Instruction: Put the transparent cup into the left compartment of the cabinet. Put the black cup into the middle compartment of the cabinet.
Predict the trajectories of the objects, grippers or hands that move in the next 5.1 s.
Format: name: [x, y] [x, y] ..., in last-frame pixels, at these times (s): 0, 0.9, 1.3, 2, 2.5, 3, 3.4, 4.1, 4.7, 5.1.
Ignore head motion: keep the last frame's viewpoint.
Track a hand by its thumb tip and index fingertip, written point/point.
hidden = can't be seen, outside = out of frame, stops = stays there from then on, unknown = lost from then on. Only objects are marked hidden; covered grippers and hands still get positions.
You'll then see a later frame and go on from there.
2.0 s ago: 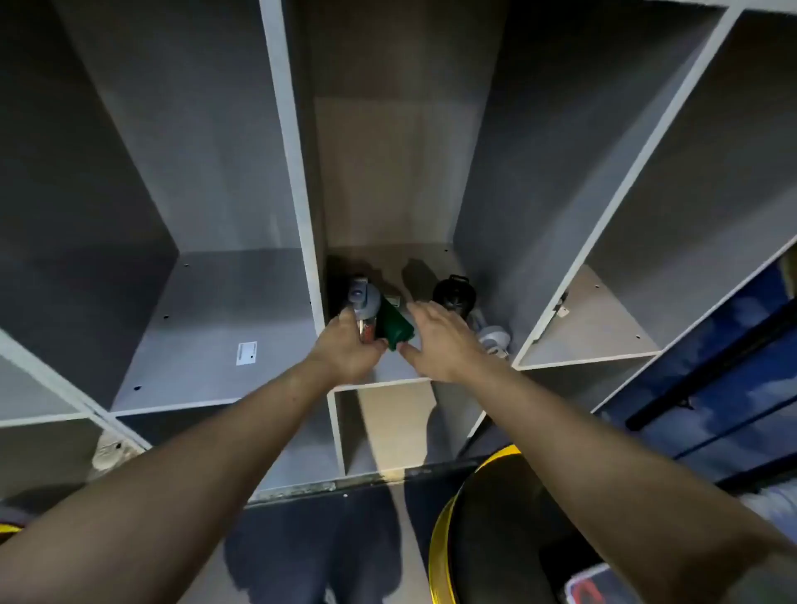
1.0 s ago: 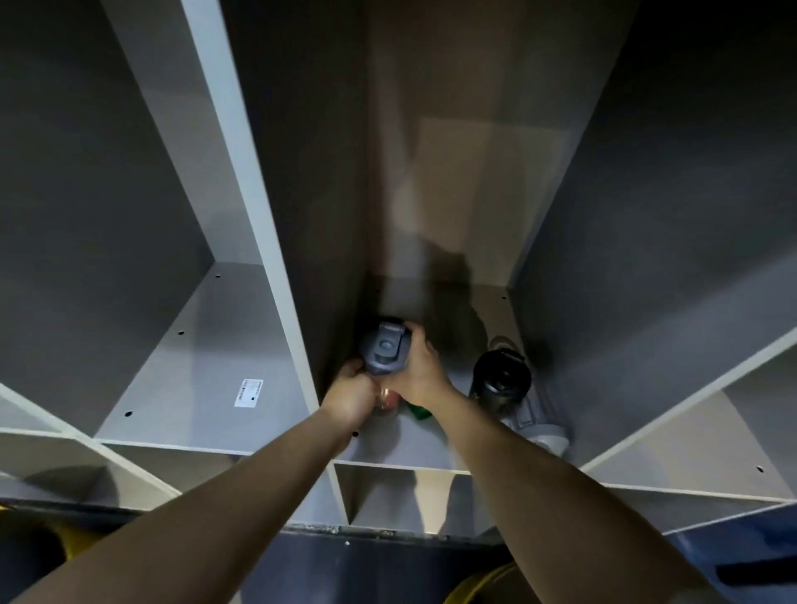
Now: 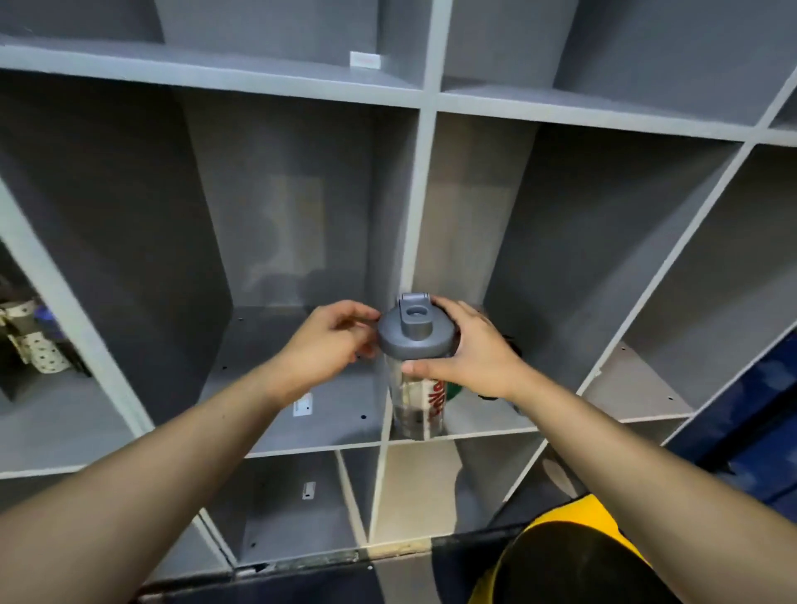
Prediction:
transparent shaker cup with red lettering: [417, 365] [215, 378] [219, 382] stops
black shaker cup: [495, 364] [495, 364] [495, 364] [495, 364] [495, 364] [495, 365] [486, 370] [492, 350] [347, 376] [287, 363]
left hand: [366, 332]/[382, 321] [173, 349]/[190, 352] [183, 355]/[196, 358] [236, 335]/[248, 331] [424, 372]/[410, 378] [485, 346]/[482, 341] [475, 356]/[468, 355] [489, 353]/[484, 338] [303, 380]/[323, 340] [230, 356]/[254, 340]
right hand: [403, 368]/[423, 298] [190, 391]/[217, 352] [208, 394]/[222, 356] [248, 378]/[262, 355] [450, 381]/[454, 387] [509, 368]/[519, 335] [491, 372]/[489, 337] [509, 354]/[505, 296] [317, 385]/[345, 304] [260, 378]/[279, 314]

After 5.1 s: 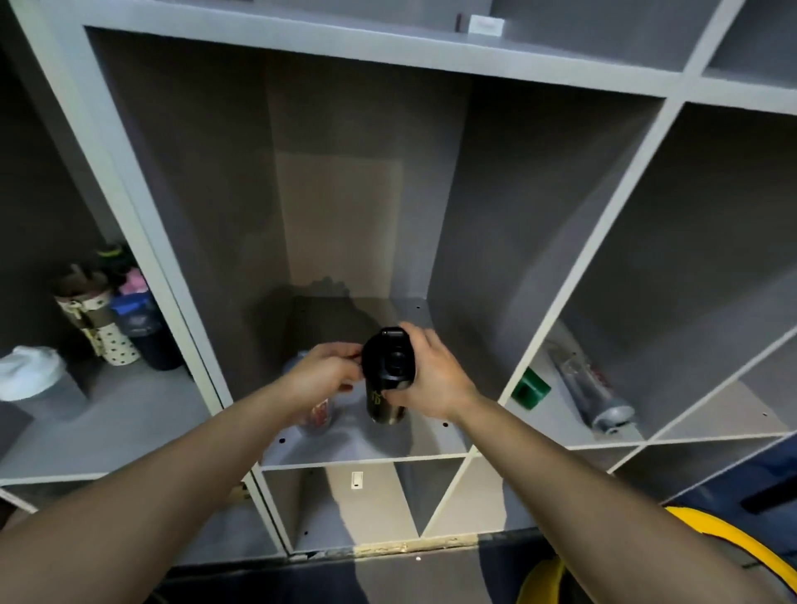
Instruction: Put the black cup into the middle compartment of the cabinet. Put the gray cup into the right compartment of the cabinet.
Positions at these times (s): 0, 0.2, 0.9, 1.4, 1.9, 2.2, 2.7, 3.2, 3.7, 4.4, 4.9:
black shaker cup: [389, 374] [383, 378] [372, 393] [379, 388] stops
clear gray cup with looped flip lid: [592, 390] [592, 390] [592, 390] [592, 390] [592, 390] [592, 390] [562, 395] [557, 393] [563, 395] [616, 363] [526, 407]
left hand: [361, 378]/[378, 357] [356, 358]/[367, 364] [356, 347]/[363, 374] [373, 354]/[377, 348] [531, 388]/[516, 399] [596, 418]/[595, 412] [595, 384]/[586, 384] [584, 388]/[571, 384] [585, 388]/[571, 385] [661, 376]/[639, 339] [546, 427]/[532, 364]
right hand: [384, 399]/[397, 325] [381, 397]/[388, 335] [371, 409]/[381, 356] [378, 403]/[394, 341] [530, 403]/[532, 411] [623, 426]/[605, 407] [608, 409]/[576, 390] [592, 409]/[555, 397] [598, 416]/[565, 390] [652, 357]/[664, 325] [537, 419]/[552, 364]

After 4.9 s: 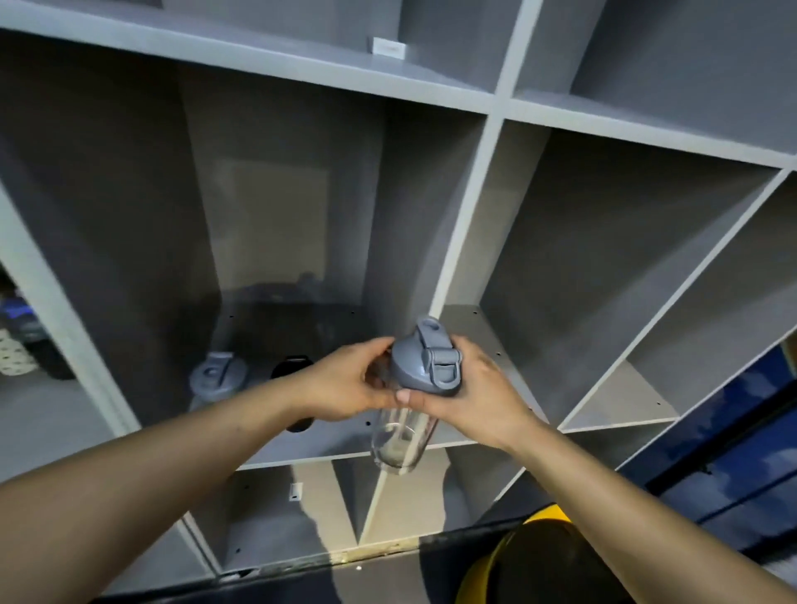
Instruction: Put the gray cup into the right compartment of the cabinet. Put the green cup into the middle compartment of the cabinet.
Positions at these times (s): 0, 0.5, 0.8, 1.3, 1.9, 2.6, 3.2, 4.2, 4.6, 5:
clear gray cup with looped flip lid: [416, 394] [341, 375] [356, 378] [349, 381] [346, 388] [352, 373] stops
green shaker cup with black lid: [442, 372] [442, 372] [442, 372] [442, 372] [442, 372] [442, 372] [433, 371] [512, 340] [487, 364] [305, 345]
left hand: [413, 404]/[412, 351] [295, 387]/[300, 352] [292, 369]/[295, 353] [302, 362]/[304, 349] [321, 358]/[321, 339] [470, 404]/[470, 383] [465, 368]/[448, 353] [538, 320]/[494, 298] [520, 369]/[477, 305] [330, 349]/[292, 268]
right hand: [401, 396]/[425, 349] [323, 380]/[354, 329] [340, 379]/[361, 324] [339, 382]/[361, 336] [330, 365]/[354, 325] [475, 385]/[471, 386] [433, 380]/[436, 360] [508, 377]/[509, 328] [508, 397]/[492, 337] [325, 356]/[328, 288]

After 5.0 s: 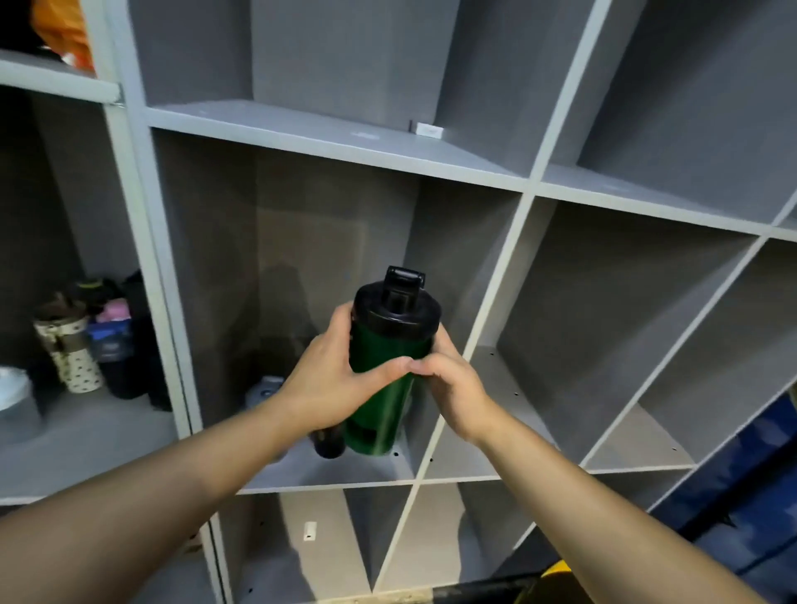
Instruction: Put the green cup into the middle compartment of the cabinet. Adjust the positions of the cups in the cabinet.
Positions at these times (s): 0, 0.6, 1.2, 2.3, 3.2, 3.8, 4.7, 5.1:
black shaker cup: [327, 437] [327, 437] [327, 437] [327, 437] [327, 437] [327, 437] [331, 411] [327, 409]
green shaker cup with black lid: [387, 361] [348, 312] [333, 345] [332, 360] stops
left hand: [412, 363]/[377, 302] [367, 323]/[334, 290] [316, 345]/[305, 333] [259, 350]/[260, 365] [242, 368]/[262, 386] [259, 364]/[261, 368] [318, 427]/[324, 407] [313, 430]/[322, 407]
right hand: [405, 369]/[398, 319] [330, 302]/[352, 272] [314, 351]/[332, 325] [296, 363]/[294, 354] [281, 412]/[279, 391] [295, 398]/[298, 378] [346, 417]/[336, 399] [341, 413]/[332, 398]

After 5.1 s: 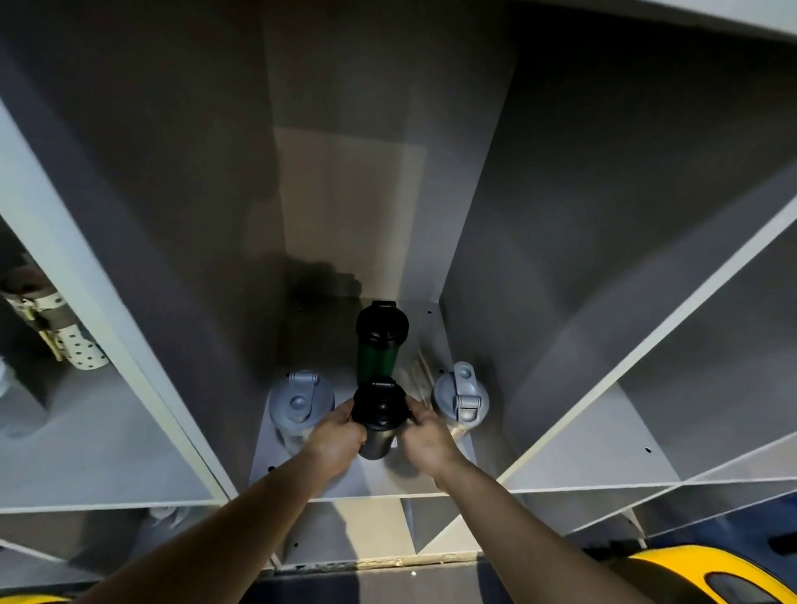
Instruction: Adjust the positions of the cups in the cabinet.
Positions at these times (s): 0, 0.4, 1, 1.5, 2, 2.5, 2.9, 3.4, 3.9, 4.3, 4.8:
clear gray cup with looped flip lid: [458, 401] [458, 401] [458, 401] [458, 401] [460, 409] [459, 409] [459, 410] [459, 410] [445, 418] stops
left hand: [360, 441]/[370, 408] [361, 445]/[373, 408] [364, 442]/[376, 412] [398, 404]/[392, 370] [449, 417]/[459, 400] [453, 416]/[457, 404] [448, 422]/[463, 405] [442, 412]/[449, 394] [376, 348]/[374, 332] [366, 340]/[371, 341] [364, 341]/[369, 340]
right hand: [398, 427]/[384, 402] [401, 430]/[385, 403] [402, 431]/[389, 407] [429, 413]/[422, 375] [480, 405]/[486, 387] [476, 406]/[474, 394] [473, 411]/[470, 396] [475, 406]/[481, 386] [426, 347]/[426, 327] [405, 346]/[393, 337] [406, 344]/[396, 336]

